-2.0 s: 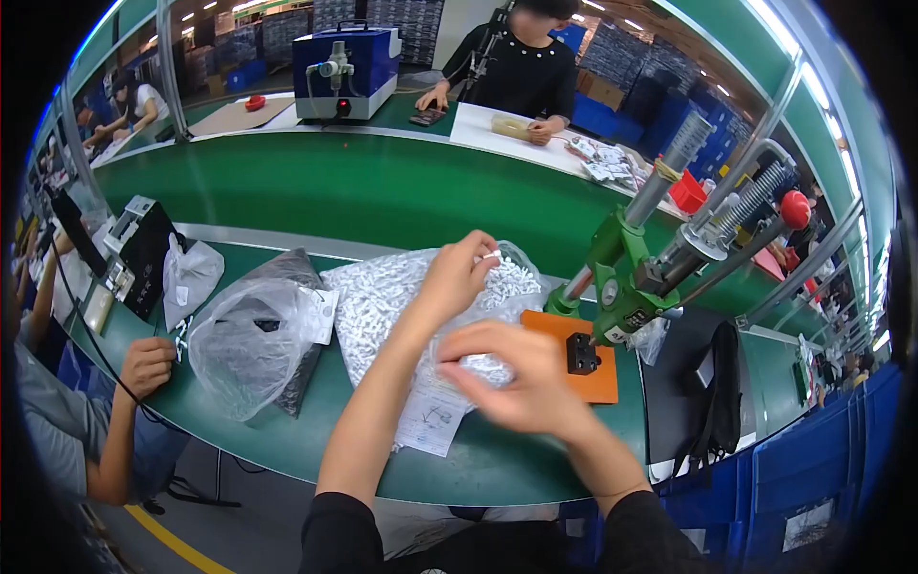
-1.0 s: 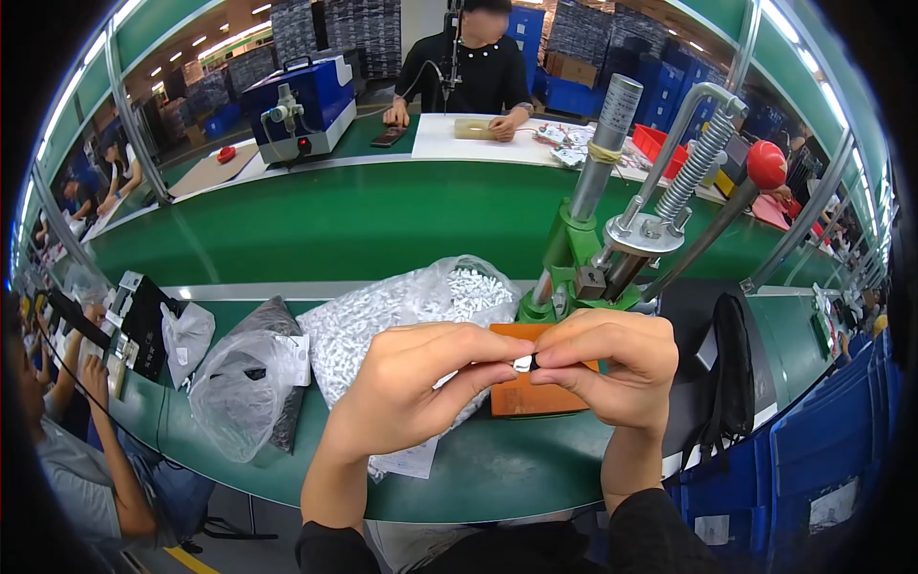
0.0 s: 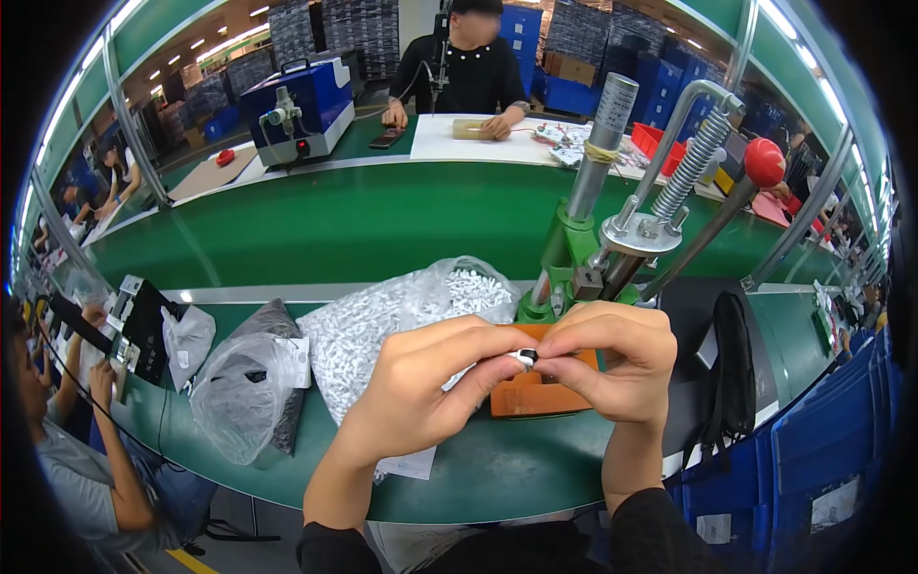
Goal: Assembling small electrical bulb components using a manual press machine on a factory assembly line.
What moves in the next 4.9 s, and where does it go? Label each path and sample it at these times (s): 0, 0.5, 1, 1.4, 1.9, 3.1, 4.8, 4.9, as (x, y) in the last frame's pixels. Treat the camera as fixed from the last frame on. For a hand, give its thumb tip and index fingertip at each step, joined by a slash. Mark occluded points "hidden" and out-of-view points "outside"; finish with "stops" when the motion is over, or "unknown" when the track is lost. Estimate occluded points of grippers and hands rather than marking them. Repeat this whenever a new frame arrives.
small white plastic housing: (521, 359) (527, 352) (522, 379) (521, 373) (513, 349) (519, 346) (524, 354) (523, 353)
left hand: (511, 362)/(523, 342) (513, 353)/(513, 333) (516, 388)/(522, 372) (513, 377)/(521, 367) (503, 352)/(518, 341) (511, 354)/(523, 339) (522, 362)/(532, 349) (521, 360)/(531, 347)
right hand: (538, 367)/(544, 348) (527, 368)/(535, 335) (526, 397)/(543, 373) (705, 349)/(706, 326) (649, 308)/(650, 309) (647, 299)/(652, 304) (538, 378)/(549, 352) (538, 377)/(547, 352)

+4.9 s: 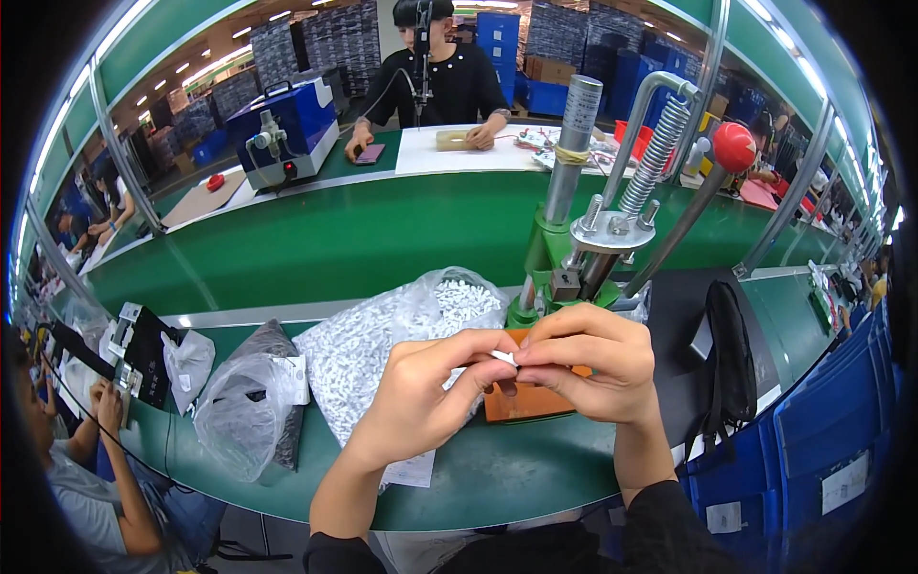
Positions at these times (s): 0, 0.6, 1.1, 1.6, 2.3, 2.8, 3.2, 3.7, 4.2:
small white plastic housing: (505, 357) (515, 345) (519, 334) (532, 363) (538, 365) (528, 367) (527, 366) (531, 365) (536, 363)
press lever with red ball knob: (733, 146) (733, 146) (733, 146) (735, 148) (740, 147) (728, 148) (788, 289) (771, 432) (695, 489)
left hand: (504, 364)/(513, 351) (502, 353)/(513, 336) (509, 334)/(509, 336) (530, 364)/(525, 363) (533, 368)/(529, 360) (525, 369)/(523, 361) (516, 357)/(516, 355) (518, 353)/(520, 353) (524, 351)/(524, 350)
right hand: (522, 380)/(527, 355) (548, 363)/(562, 328) (732, 231)/(725, 196) (677, 235)/(695, 184) (677, 237)/(695, 186) (658, 242)/(684, 186) (718, 285)/(704, 286) (793, 435)/(695, 455) (603, 461)/(603, 449)

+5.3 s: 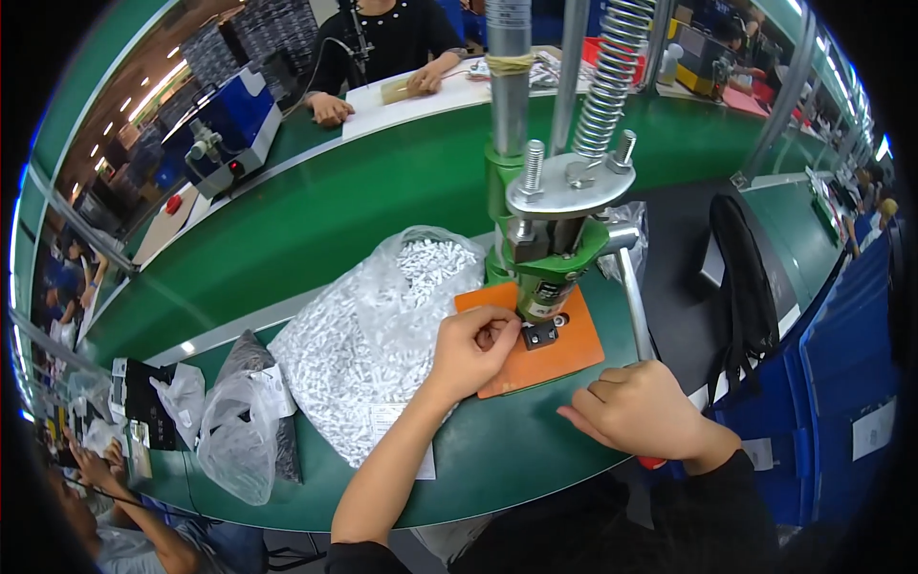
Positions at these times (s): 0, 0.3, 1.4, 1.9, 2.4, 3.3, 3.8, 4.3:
small white plastic housing: (522, 324) (521, 326) (508, 318) (487, 360) (460, 412) (219, 468) (204, 447) hidden
press lever with red ball knob: (653, 458) (660, 460) (777, 87) (705, 17) (710, 28) hidden hidden (713, 23)
left hand: (514, 325)/(511, 319) (519, 332)/(513, 321) (506, 323)/(504, 318) (503, 327)/(496, 326) (451, 416)/(454, 405) (224, 475)/(222, 476) (210, 449)/(202, 452) (232, 416)/(228, 409)
right hand: (576, 414)/(607, 411) (572, 418)/(608, 414) (749, 158)/(662, 172) (673, 139)/(622, 162) (671, 132)/(622, 154) (665, 121)/(630, 140) (680, 121)/(644, 131) (671, 122)/(631, 142)

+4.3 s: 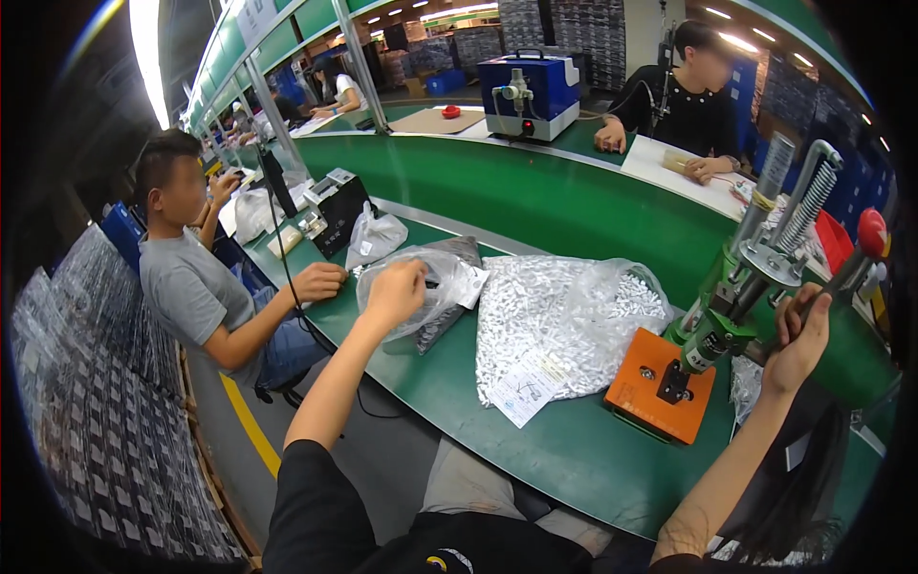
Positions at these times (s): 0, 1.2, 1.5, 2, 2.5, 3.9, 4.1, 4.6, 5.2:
small white plastic housing: hidden hidden hidden hidden hidden (609, 326) (606, 322) (596, 311) (594, 317)
left hand: (412, 273)/(414, 267) (417, 271)/(418, 268) (415, 266)/(416, 262) (571, 298)/(573, 292) (578, 328)/(575, 323) (582, 325)/(583, 318) (582, 325)/(584, 317) (585, 316)/(589, 313) (584, 324)/(588, 313)
right hand: (826, 295)/(799, 295) (573, 325)/(585, 308) (562, 336)/(583, 323) (569, 333)/(585, 329) (592, 340)/(593, 329) (616, 331)/(615, 328) (617, 320)/(615, 314) (607, 311)/(607, 304) (605, 314)/(609, 310)

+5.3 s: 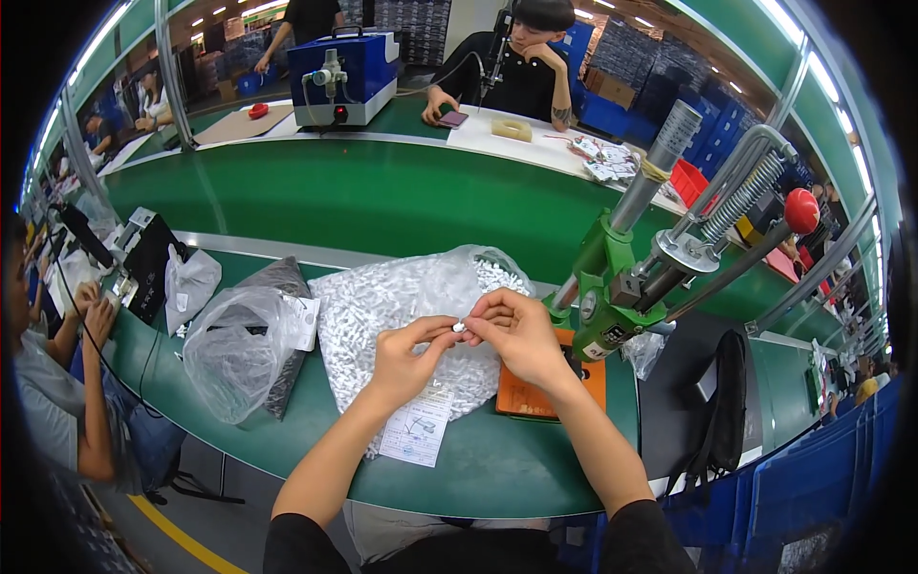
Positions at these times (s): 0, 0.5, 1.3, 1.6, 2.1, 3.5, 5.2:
small black plastic insert: hidden hidden (434, 370) (446, 347) hidden hidden hidden
left hand: (451, 333)/(453, 320) (447, 333)/(451, 320) (437, 379)/(443, 368) (440, 360)/(445, 350) (447, 334)/(452, 323) (440, 341)/(442, 333) (456, 343)/(457, 332)
right hand: (471, 320)/(473, 314) (468, 323)/(468, 315) (470, 313)/(471, 312) (471, 315)/(471, 314) (467, 316)/(465, 315) (647, 334)/(645, 334) (650, 347)/(653, 339)

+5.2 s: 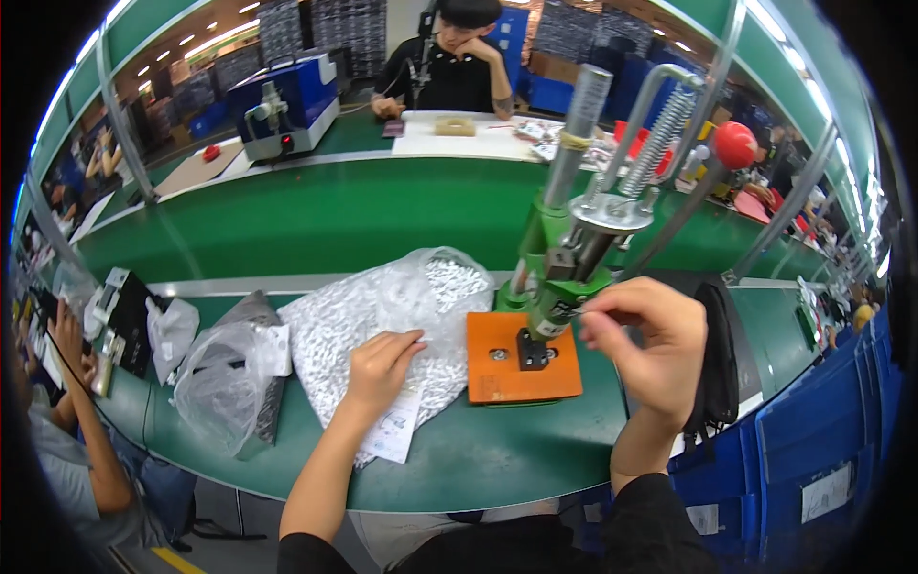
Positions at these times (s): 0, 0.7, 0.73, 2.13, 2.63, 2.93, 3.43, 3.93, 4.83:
press lever with red ball knob: (734, 145) (734, 145) (734, 145) (734, 145) (734, 145) (734, 145) (734, 145) (734, 145) (700, 129)
small white plastic housing: (420, 340) (424, 345) (424, 344) (418, 332) (420, 334) (418, 340) (427, 346) (432, 351) (508, 351)
left hand: (419, 345)/(418, 335) (421, 349)/(420, 336) (422, 349)/(421, 337) (414, 338)/(419, 343) (409, 336)/(421, 348) (409, 341)/(420, 351) (418, 349)/(426, 358) (426, 360)/(429, 365) (505, 352)/(491, 351)
right hand: (594, 315)/(594, 307) (436, 350)/(437, 341) (436, 350)/(437, 341) (429, 340)/(430, 331) (424, 352)/(424, 345) (431, 344)/(427, 326) (435, 353)/(434, 337) (694, 272)/(685, 264) (635, 207)/(623, 213)

